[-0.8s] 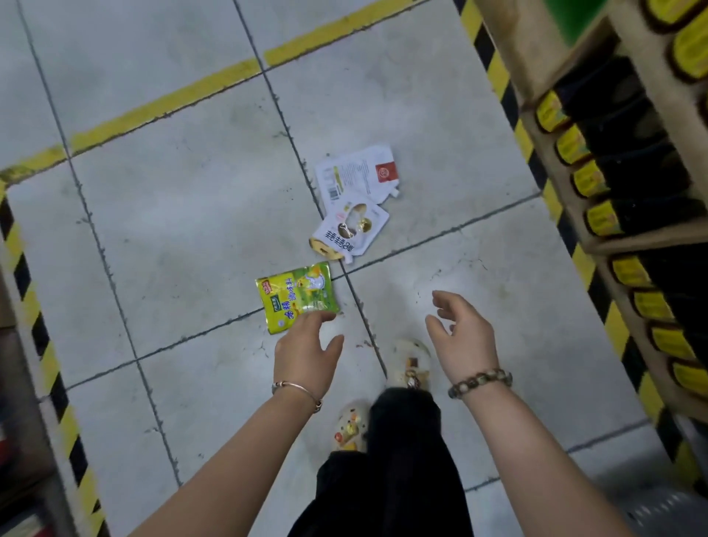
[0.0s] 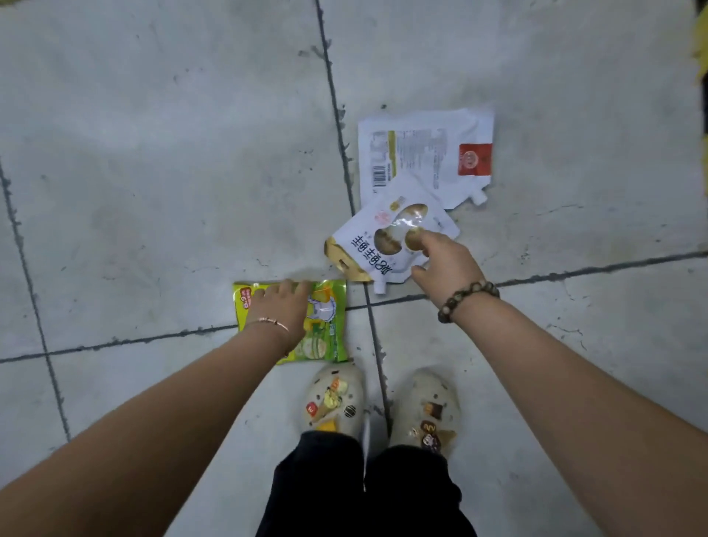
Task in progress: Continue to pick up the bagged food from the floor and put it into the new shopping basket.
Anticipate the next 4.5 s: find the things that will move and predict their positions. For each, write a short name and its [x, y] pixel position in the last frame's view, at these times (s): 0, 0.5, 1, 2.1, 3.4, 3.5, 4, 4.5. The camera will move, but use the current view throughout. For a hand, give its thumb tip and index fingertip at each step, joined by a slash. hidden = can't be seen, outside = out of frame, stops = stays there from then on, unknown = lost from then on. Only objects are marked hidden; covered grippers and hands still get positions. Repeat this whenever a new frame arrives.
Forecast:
green and yellow seasoning bag: [297, 322] [293, 324] [292, 297] [305, 218] [628, 136] outside hidden hidden
white and gold mushroom pouch: [392, 234] [384, 241] [397, 243] [366, 224] [655, 311] outside outside hidden
white pouch with red logo: [426, 157] [426, 157] [426, 157] [426, 157] outside outside hidden hidden
left hand: [301, 325]/[303, 281] [307, 316]/[294, 291] [280, 275]/[269, 284] [345, 225]/[336, 218] [658, 278]/[650, 234] outside unknown
right hand: [418, 260]/[408, 234] [389, 236]/[369, 194] [386, 241]/[400, 226] [399, 158]/[423, 97] outside outside unknown

